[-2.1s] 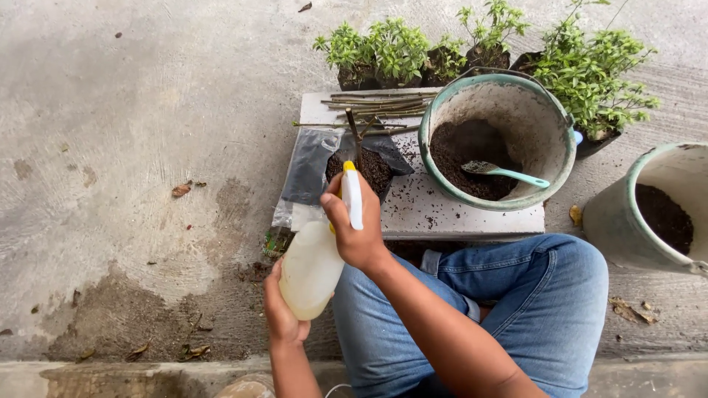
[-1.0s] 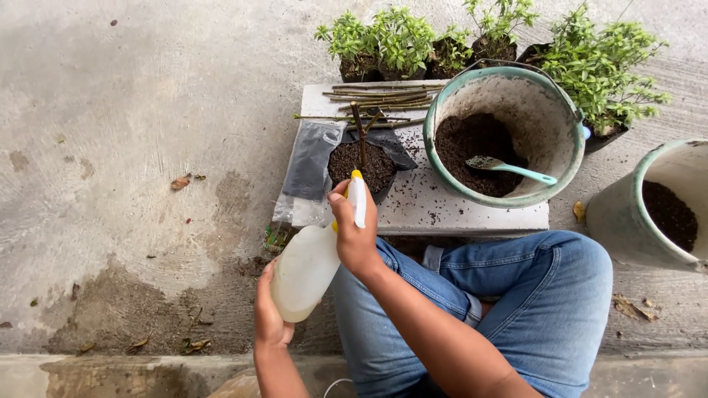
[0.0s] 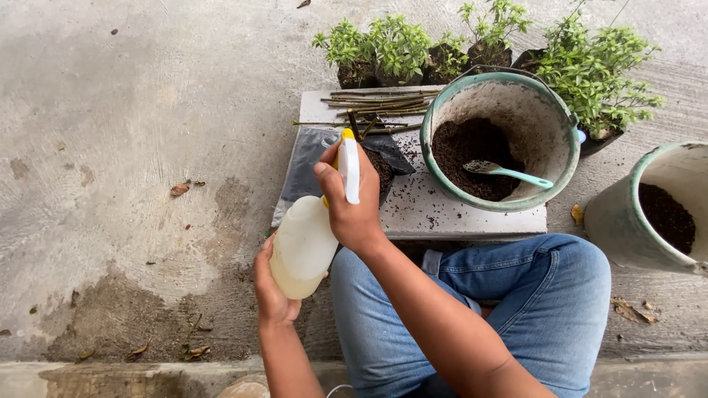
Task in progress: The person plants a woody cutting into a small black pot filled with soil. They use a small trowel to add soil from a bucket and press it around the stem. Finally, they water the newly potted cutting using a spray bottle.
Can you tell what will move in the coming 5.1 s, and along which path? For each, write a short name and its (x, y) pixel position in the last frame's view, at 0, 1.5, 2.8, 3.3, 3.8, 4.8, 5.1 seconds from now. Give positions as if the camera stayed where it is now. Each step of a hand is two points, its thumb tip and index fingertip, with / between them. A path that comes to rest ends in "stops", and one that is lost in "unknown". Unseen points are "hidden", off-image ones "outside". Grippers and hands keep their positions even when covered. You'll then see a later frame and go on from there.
white spray bottle with yellow nozzle: (308, 240) (317, 251) (319, 268) (306, 275) (301, 286) (303, 291) (310, 283)
left hand: (266, 242)/(284, 225) (280, 247)/(296, 238) (281, 273)/(303, 264) (269, 282)/(292, 272) (263, 291)/(286, 281) (267, 296)/(292, 285) (272, 282)/(293, 274)
right hand: (318, 169)/(321, 164) (332, 181)/(333, 181) (348, 206)/(342, 208) (329, 207)/(323, 208) (327, 221)/(322, 220) (320, 221)/(317, 222) (339, 220)/(336, 219)

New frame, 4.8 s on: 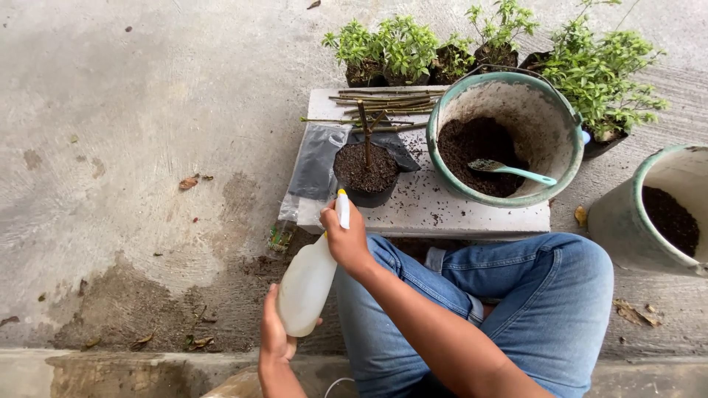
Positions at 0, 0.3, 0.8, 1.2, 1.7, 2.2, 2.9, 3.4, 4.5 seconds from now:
white spray bottle with yellow nozzle: (309, 282) (316, 274) (294, 264) (258, 287) (266, 287) (277, 287) stops
small black pot with woody cutting: (366, 170) (366, 170) (366, 170) (366, 170) (366, 170) (366, 170) (352, 176) (348, 175) (256, 107)
left hand: (273, 286)/(297, 277) (278, 273)/(299, 266) (262, 269)/(286, 261) (247, 280)/(257, 273) (259, 294)/(271, 285) (220, 267)/(218, 256) (357, 217)/(313, 172) (361, 221)/(331, 168) (303, 147)/(260, 124)
right hand: (327, 213)/(324, 215) (347, 214)/(344, 213) (308, 201)/(310, 201) (226, 274)/(241, 249) (259, 314)/(247, 277) (325, 241)/(316, 209) (379, 204)/(387, 161) (362, 208)/(358, 178) (299, 147)/(278, 100)

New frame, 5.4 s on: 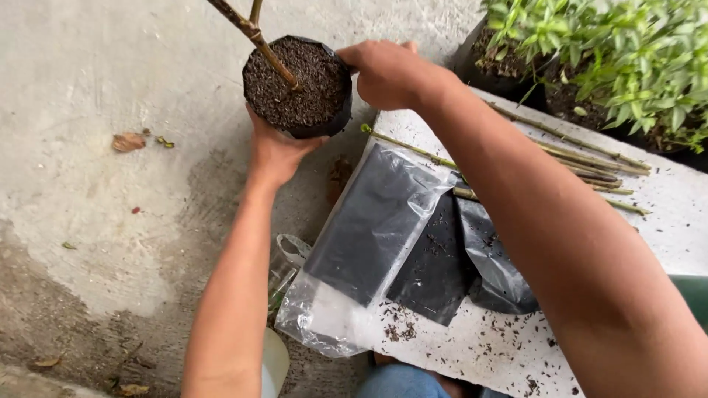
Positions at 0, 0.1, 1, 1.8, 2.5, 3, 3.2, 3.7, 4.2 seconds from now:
small black pot with woody cutting: (297, 86) (300, 85) outside stops
small light teal trowel: outside outside outside outside (600, 362) (657, 285) (659, 299) (667, 337) hidden
left hand: (328, 140)/(271, 88) (328, 137)/(273, 84) (287, 211)/(258, 198) outside outside outside outside outside outside
right hand: (384, 77)/(337, 80) (389, 70)/(344, 79) (423, 205)/(416, 154) outside outside outside outside outside outside

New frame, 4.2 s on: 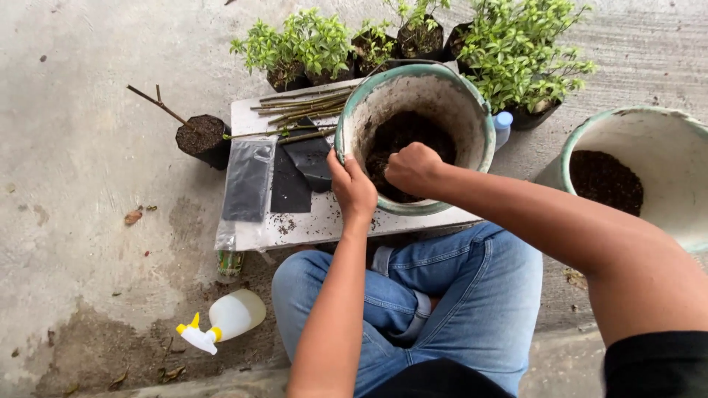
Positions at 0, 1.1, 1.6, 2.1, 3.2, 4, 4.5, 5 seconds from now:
small light teal trowel: hidden (417, 150) (452, 140) (441, 156) (479, 151) (432, 136) (413, 129) (403, 143)
left hand: (347, 154)/(338, 147) (353, 160)/(346, 153) (356, 159)/(350, 152) (358, 162)/(352, 155) (358, 160)/(352, 154) (351, 156)/(344, 149) stops
right hand: (407, 166)/(410, 174) (424, 143)/(430, 151) (444, 154)/(451, 161) (441, 153)/(444, 157) (453, 150)/(453, 160) (431, 143)/(437, 152) (403, 140)/(407, 144) (410, 145)/(412, 147)

